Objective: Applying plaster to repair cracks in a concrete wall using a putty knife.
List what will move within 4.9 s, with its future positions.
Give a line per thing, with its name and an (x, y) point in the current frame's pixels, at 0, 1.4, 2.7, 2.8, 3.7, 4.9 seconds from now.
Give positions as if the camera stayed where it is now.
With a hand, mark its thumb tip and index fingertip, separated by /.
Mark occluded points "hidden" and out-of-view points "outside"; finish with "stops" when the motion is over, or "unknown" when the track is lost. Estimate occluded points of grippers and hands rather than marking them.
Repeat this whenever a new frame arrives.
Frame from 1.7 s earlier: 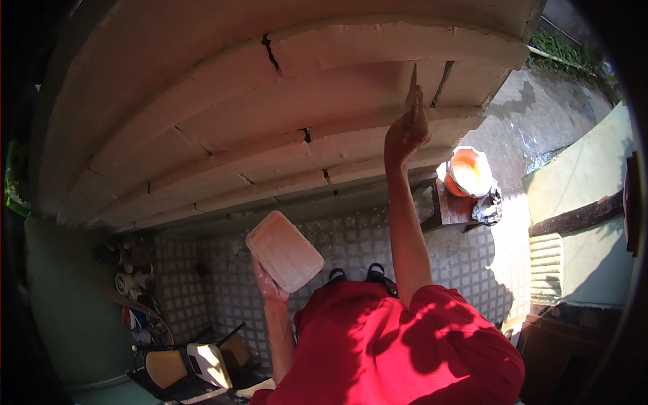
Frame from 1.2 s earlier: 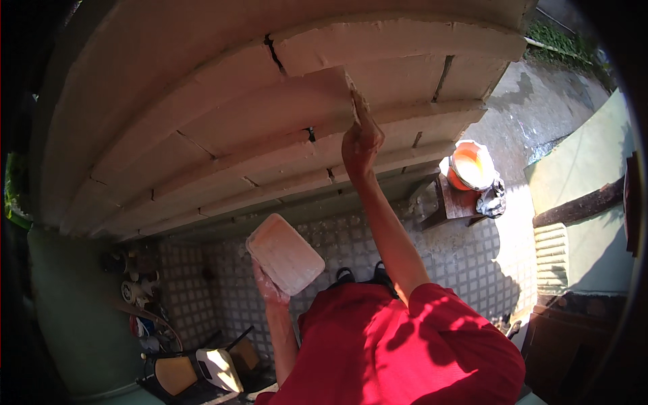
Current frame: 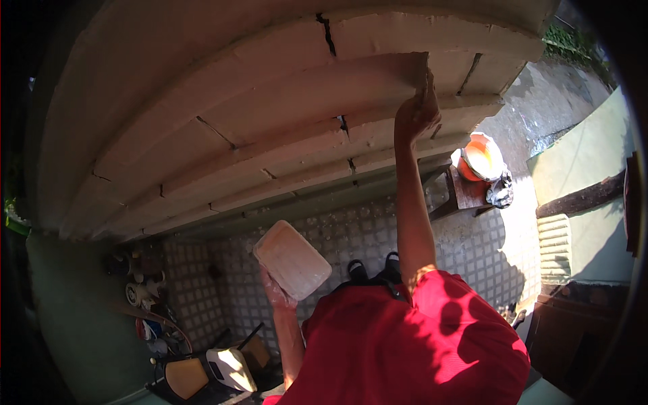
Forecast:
plaster-coated putty knife: (427, 79) (419, 90) (299, 102) (285, 108) (503, 91) (463, 72)
rectangular plastic plaster tray: (292, 260) (286, 259) (282, 263) (284, 262) (359, 230) (395, 203)
left hand: (260, 263)/(273, 247) (254, 260)/(266, 244) (251, 266)/(263, 250) (252, 266)/(264, 249) (328, 227)/(341, 213) (368, 196)/(377, 187)
right hand: (421, 93)/(424, 73) (418, 108)/(419, 89) (301, 130)/(299, 95) (287, 136)/(280, 102) (503, 108)/(502, 104) (454, 93)/(458, 71)

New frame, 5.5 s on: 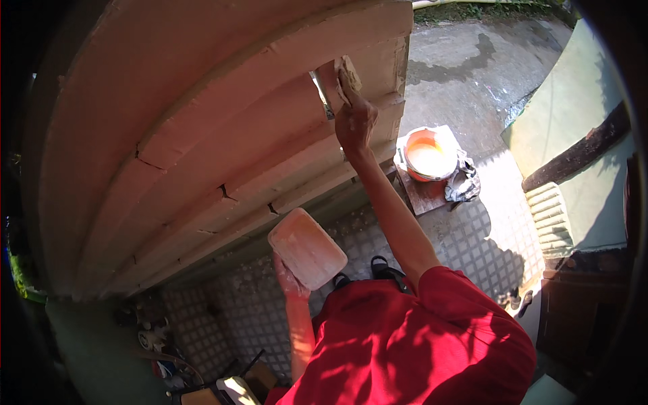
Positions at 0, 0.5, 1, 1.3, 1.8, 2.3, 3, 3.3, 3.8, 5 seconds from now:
plaster-coated putty knife: (347, 79) (379, 67) (390, 61) (332, 97) (336, 95) (326, 106) (389, 72) (320, 94) (326, 94) (398, 62)
right hand: (353, 106)/(344, 76) (376, 94)/(375, 63) (384, 93)/(381, 62) (356, 113)/(341, 83) (352, 121)/(345, 94) (333, 130)/(329, 105) (378, 97)/(376, 68) (341, 114)/(329, 89) (344, 114)/(331, 84) (386, 94)/(384, 59)

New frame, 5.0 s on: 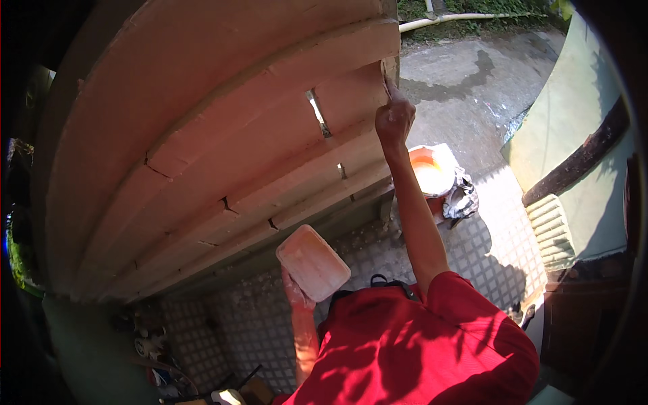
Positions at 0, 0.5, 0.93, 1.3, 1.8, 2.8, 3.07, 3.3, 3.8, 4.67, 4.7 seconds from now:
plaster-coated putty knife: (388, 82) (382, 84) (376, 99) (358, 110) (368, 95) (387, 91) (328, 117) (385, 86) (369, 92) (353, 225) (350, 232)
rectangular plastic plaster tray: (313, 263) (312, 263) (311, 264) (311, 266) (308, 266) (306, 267) (308, 265) (305, 263) (309, 260) (328, 255) (329, 256)
right hand: (378, 113)/(374, 80) (380, 114)/(378, 85) (374, 126)/(369, 97) (365, 129)/(360, 106) (367, 121)/(364, 91) (378, 118)/(374, 92) (349, 140)/(337, 114) (377, 114)/(377, 85) (361, 123)/(353, 93) (367, 215)/(361, 203) (362, 222)/(358, 209)

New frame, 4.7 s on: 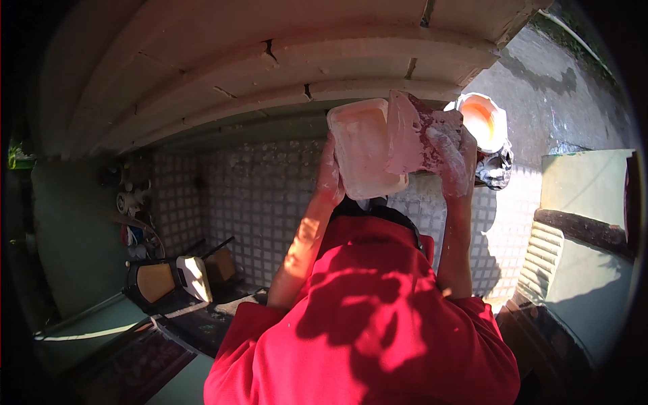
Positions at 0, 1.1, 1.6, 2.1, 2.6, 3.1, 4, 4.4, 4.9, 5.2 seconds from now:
plaster-coated putty knife: (413, 134) (371, 179) (379, 181) (374, 190) (363, 196) (363, 205) (470, 181) (474, 93) (455, 71) (419, 66)
rectangular plastic plaster tray: (368, 149) (369, 171) (373, 169) (369, 180) (365, 189) (360, 201) (430, 178) (386, 174) (365, 201) (363, 206)
left hand: (328, 132)/(353, 127) (331, 151)/(351, 147) (334, 150)/(358, 147) unknown
right hand: (434, 130)/(432, 115) (398, 175)/(390, 153) (396, 177)/(395, 156) (388, 184)/(387, 171) (368, 194)/(372, 179) (370, 202)/(371, 186) (483, 182)/(481, 167) (478, 106)/(480, 99) (442, 81)/(450, 68) (408, 84)/(413, 64)

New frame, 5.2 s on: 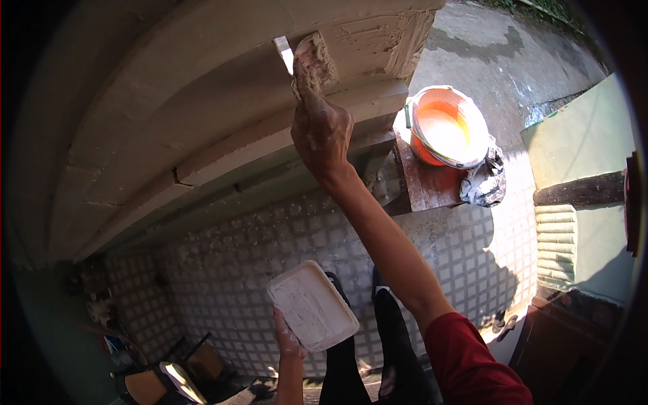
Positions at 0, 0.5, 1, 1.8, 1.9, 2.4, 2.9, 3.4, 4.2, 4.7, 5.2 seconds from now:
plaster-coated putty knife: (315, 66) (416, 46) (328, 68) (365, 289) (368, 292) (380, 295) (430, 155) (350, 66) (341, 69) (342, 77) (363, 85)
rectangular plastic plaster tray: (313, 306) (318, 309) (321, 312) (315, 280) (313, 283) (317, 284) (291, 277) (294, 301) (290, 308) (287, 315) (284, 321)
left hand: (272, 307)/(287, 293) (278, 311)/(294, 297) (280, 313)/(297, 298) (269, 264)/(292, 255) (266, 265)/(288, 256) (268, 265)/(289, 256) (242, 268)/(265, 256) (253, 295)/(269, 285) (250, 303)/(267, 295) unknown
right hand: (309, 105)/(301, 66) (408, 69)/(420, 43) (338, 108)/(324, 69) (390, 310)/(373, 308) (395, 310)/(382, 309) (411, 312)/(395, 311) (438, 175)/(433, 153) (343, 103)/(344, 73) (349, 108)/(351, 73) (341, 116)/(340, 86) (353, 116)/(352, 103)

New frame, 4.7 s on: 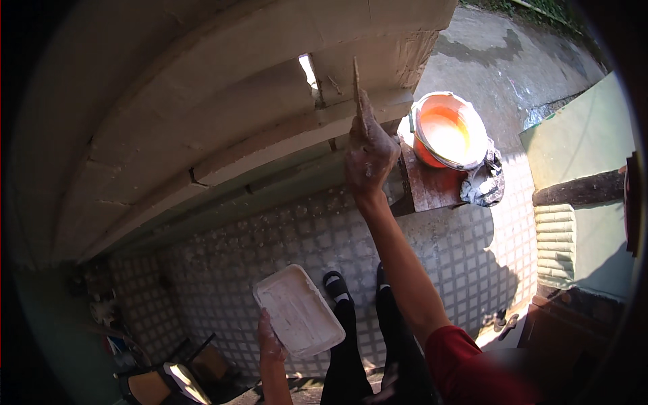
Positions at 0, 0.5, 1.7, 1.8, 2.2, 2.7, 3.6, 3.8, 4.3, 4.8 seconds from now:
plaster-coated putty knife: (358, 86) (376, 93) (334, 87) (366, 79) (335, 88) (359, 71) (368, 62) (384, 86) (354, 57) (365, 65)
rectangular plastic plaster tray: (299, 310) (296, 316) (299, 317) (298, 318) (296, 321) (289, 323) (303, 331) (299, 331) (294, 330) (293, 331)
right hand: (357, 121)/(357, 94) (367, 122)/(366, 109) (357, 117)/(349, 87) (378, 111)/(374, 79) (361, 112)/(357, 83) (364, 107)/(361, 66) (368, 93)/(353, 69) (386, 108)/(368, 86) (363, 89)/(342, 69) (374, 94)/(358, 70)

